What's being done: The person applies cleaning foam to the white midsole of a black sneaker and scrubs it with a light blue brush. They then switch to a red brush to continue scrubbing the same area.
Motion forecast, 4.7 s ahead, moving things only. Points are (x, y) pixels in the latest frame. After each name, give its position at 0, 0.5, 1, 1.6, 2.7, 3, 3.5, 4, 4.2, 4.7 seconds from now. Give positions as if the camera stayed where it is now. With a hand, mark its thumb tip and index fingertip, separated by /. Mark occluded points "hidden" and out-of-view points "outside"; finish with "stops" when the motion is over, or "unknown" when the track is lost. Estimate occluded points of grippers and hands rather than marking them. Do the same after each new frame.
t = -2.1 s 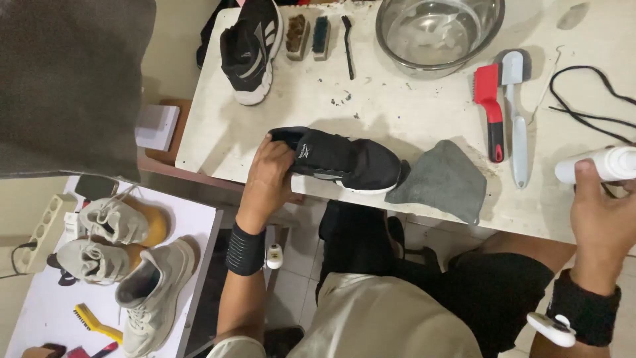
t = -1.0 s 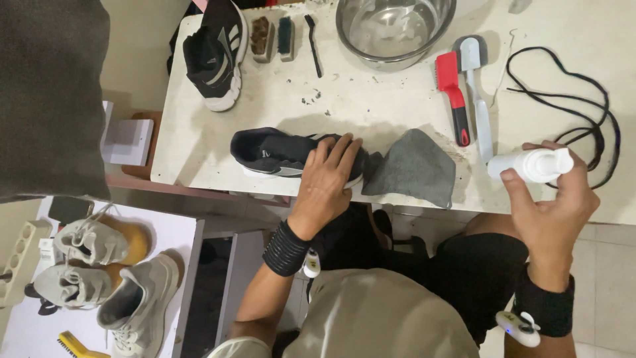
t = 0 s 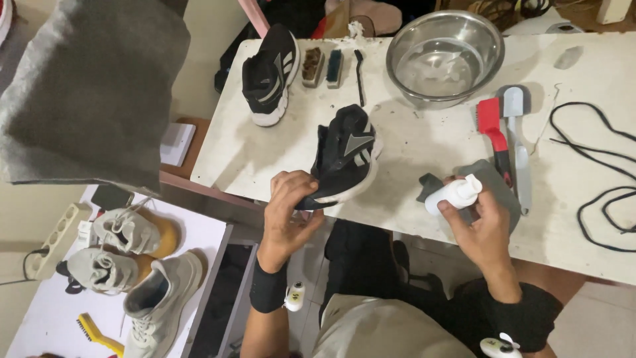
black sneaker with white midsole: (342, 159) (331, 158) (338, 169) (337, 168) (332, 173) stops
white foam pump bottle: (453, 195) (433, 208) (436, 216) (387, 198) (415, 194) (405, 194) (417, 193) (409, 203) (395, 200) (421, 193)
left hand: (321, 202)/(317, 185) (305, 204)/(287, 191) (300, 204)/(274, 190) (298, 204)/(276, 189) (298, 209)/(276, 194) (299, 210)/(278, 197) stops
right hand: (439, 203)/(457, 180) (427, 216)/(454, 178) (429, 219)/(440, 183) (375, 206)/(376, 172) (404, 192)/(405, 162) (392, 193)/(392, 169) (403, 195)/(407, 161) (397, 207)/(400, 173) (382, 206)/(384, 172) (408, 186)/(406, 159)

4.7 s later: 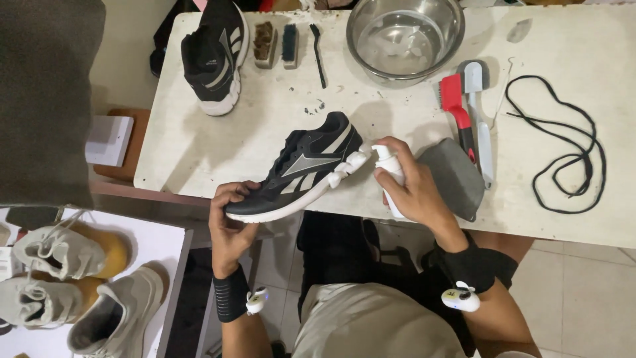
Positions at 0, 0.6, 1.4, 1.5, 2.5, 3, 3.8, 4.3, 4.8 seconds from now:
black sneaker with white midsole: (301, 168) (299, 168) (310, 166) (309, 166) (312, 169) (309, 169) (309, 170) (315, 178) (317, 177)
white foam pump bottle: (392, 179) (508, 177) (567, 155) (568, 157) (544, 156) stops
light blue brush: (479, 118) (479, 118) (479, 118) (479, 118) (480, 114) (475, 114) (502, 89) (412, 166) (422, 154)
left hand: (265, 209)/(242, 202) (266, 209)/(239, 201) (277, 210)/(253, 199) (278, 210)/(253, 198) (283, 207)/(254, 204) (274, 214)/(254, 205) (277, 215)/(256, 207) (281, 224)/(266, 219) (281, 220)/(266, 217)
right hand: (378, 173)/(374, 145) (508, 172)/(543, 133) (538, 153)/(607, 135) (538, 152)/(610, 138) (486, 153)/(488, 136) (487, 154)/(488, 127) (510, 150)/(513, 117) (444, 198)/(440, 176) (457, 185)/(449, 162)

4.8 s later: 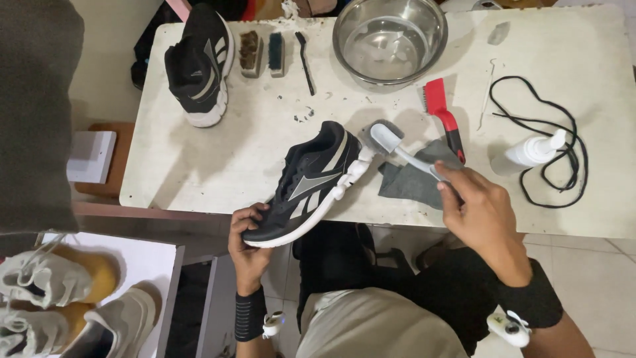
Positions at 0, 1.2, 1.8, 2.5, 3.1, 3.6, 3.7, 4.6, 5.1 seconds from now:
black sneaker with white midsole: (308, 186) (297, 176) (292, 178) (290, 178) (290, 176) (298, 175) (300, 175) (291, 178) (294, 176)
light blue brush: (410, 158) (363, 181) (357, 181) (357, 171) (337, 191) (353, 199) (377, 175) (355, 195) (358, 185)
left hand: (273, 232)/(258, 230) (279, 227)/(249, 217) (282, 226)/(247, 214) (280, 227)/(247, 215) (283, 227)/(250, 214) (280, 226)/(252, 221) (280, 227)/(254, 222) (278, 225)/(245, 212) (280, 228)/(250, 218)
right hand: (446, 187)/(437, 164) (395, 207)/(388, 195) (384, 207)/(381, 193) (382, 195)/(377, 181) (361, 214)/(357, 201) (386, 219)/(377, 207) (403, 196)/(396, 184) (378, 214)/(373, 201) (382, 211)/(377, 197)

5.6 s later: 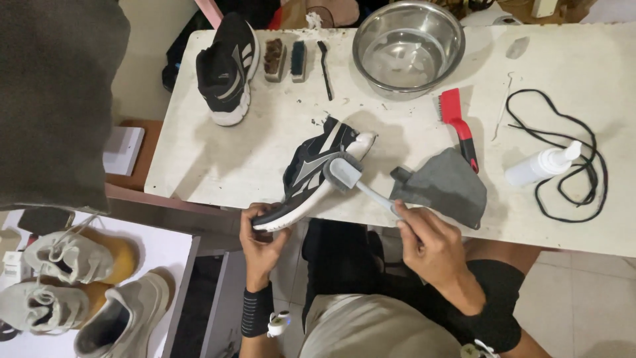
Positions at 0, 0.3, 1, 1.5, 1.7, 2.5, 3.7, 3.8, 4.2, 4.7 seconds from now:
black sneaker with white midsole: (312, 176) (313, 177) (313, 187) (314, 188) stops
light blue brush: (372, 194) (389, 173) (407, 174) (399, 187) (408, 170) (413, 173) (402, 172) (404, 180) (404, 174) (402, 173)
left hand: (288, 225)/(266, 218) (292, 225)/(269, 220) (285, 227)/(263, 230) (283, 226)/(263, 228) (283, 225)/(263, 229) (281, 224)/(259, 227) (275, 220)/(261, 227) (279, 222)/(261, 228) stops
right hand: (397, 220)/(392, 207) (411, 204)/(409, 191) (431, 198)/(426, 184) (422, 211)/(417, 196) (431, 191)/(427, 175) (450, 192)/(438, 185) (431, 191)/(421, 183) (438, 198)/(428, 189) (436, 187)/(426, 180) (435, 193)/(425, 186)

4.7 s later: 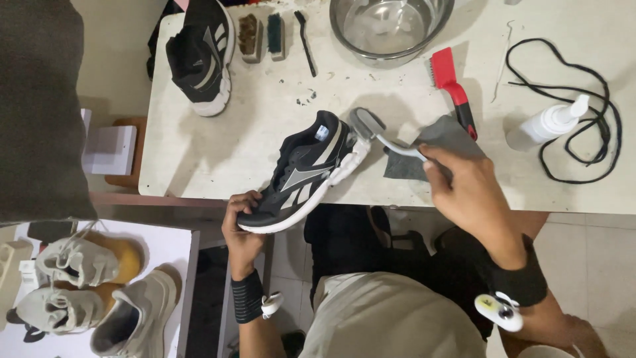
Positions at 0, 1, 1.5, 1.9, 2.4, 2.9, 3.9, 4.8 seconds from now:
black sneaker with white midsole: (305, 175) (303, 161) (303, 156) (305, 156) (300, 157) stops
light blue brush: (393, 147) (377, 161) (363, 184) (354, 185) (371, 152) (364, 145) (358, 164) (357, 160)
left hand: (272, 210)/(252, 217) (285, 208)/(263, 213) (283, 206)/(260, 211) (283, 205)/(261, 211) (287, 210)/(260, 205) (296, 213)/(268, 209) (290, 210)/(261, 204) (295, 210)/(265, 203)
right hand: (428, 166)/(418, 159) (407, 185)/(399, 170) (391, 198)/(382, 186) (385, 202)/(376, 191) (395, 176)/(392, 163) (379, 180)/(375, 167) (373, 197)/(369, 180) (370, 196)/(366, 181)

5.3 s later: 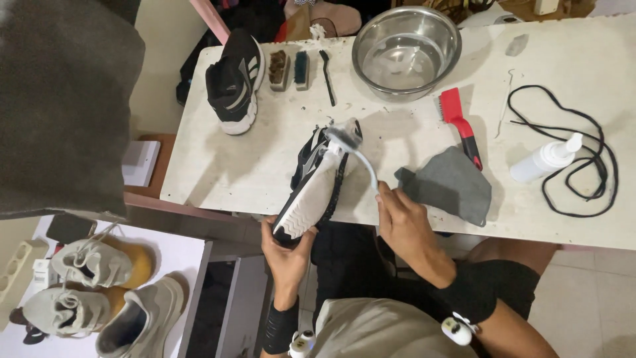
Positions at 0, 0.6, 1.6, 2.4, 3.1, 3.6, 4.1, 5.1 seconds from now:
black sneaker with white midsole: (317, 180) (317, 183) (316, 182) (317, 181) (329, 190) (331, 194) (333, 196) (322, 185)
light blue brush: (367, 165) (372, 180) (373, 179) (391, 162) (408, 155) (413, 164) (425, 169) (390, 189)
left hand: (311, 229)/(287, 221) (306, 232)/(283, 224) (303, 233)/(280, 223) (297, 232)/(279, 228) (293, 232)/(283, 234) (289, 234)/(282, 237) (289, 232)/(282, 236) (296, 225)/(282, 230)
right hand: (379, 198)/(375, 183) (386, 214)/(382, 199) (388, 212)/(384, 197) (407, 198)/(403, 183) (426, 188)/(420, 175) (430, 197)/(423, 188) (449, 199)/(442, 205) (409, 224)/(403, 210)

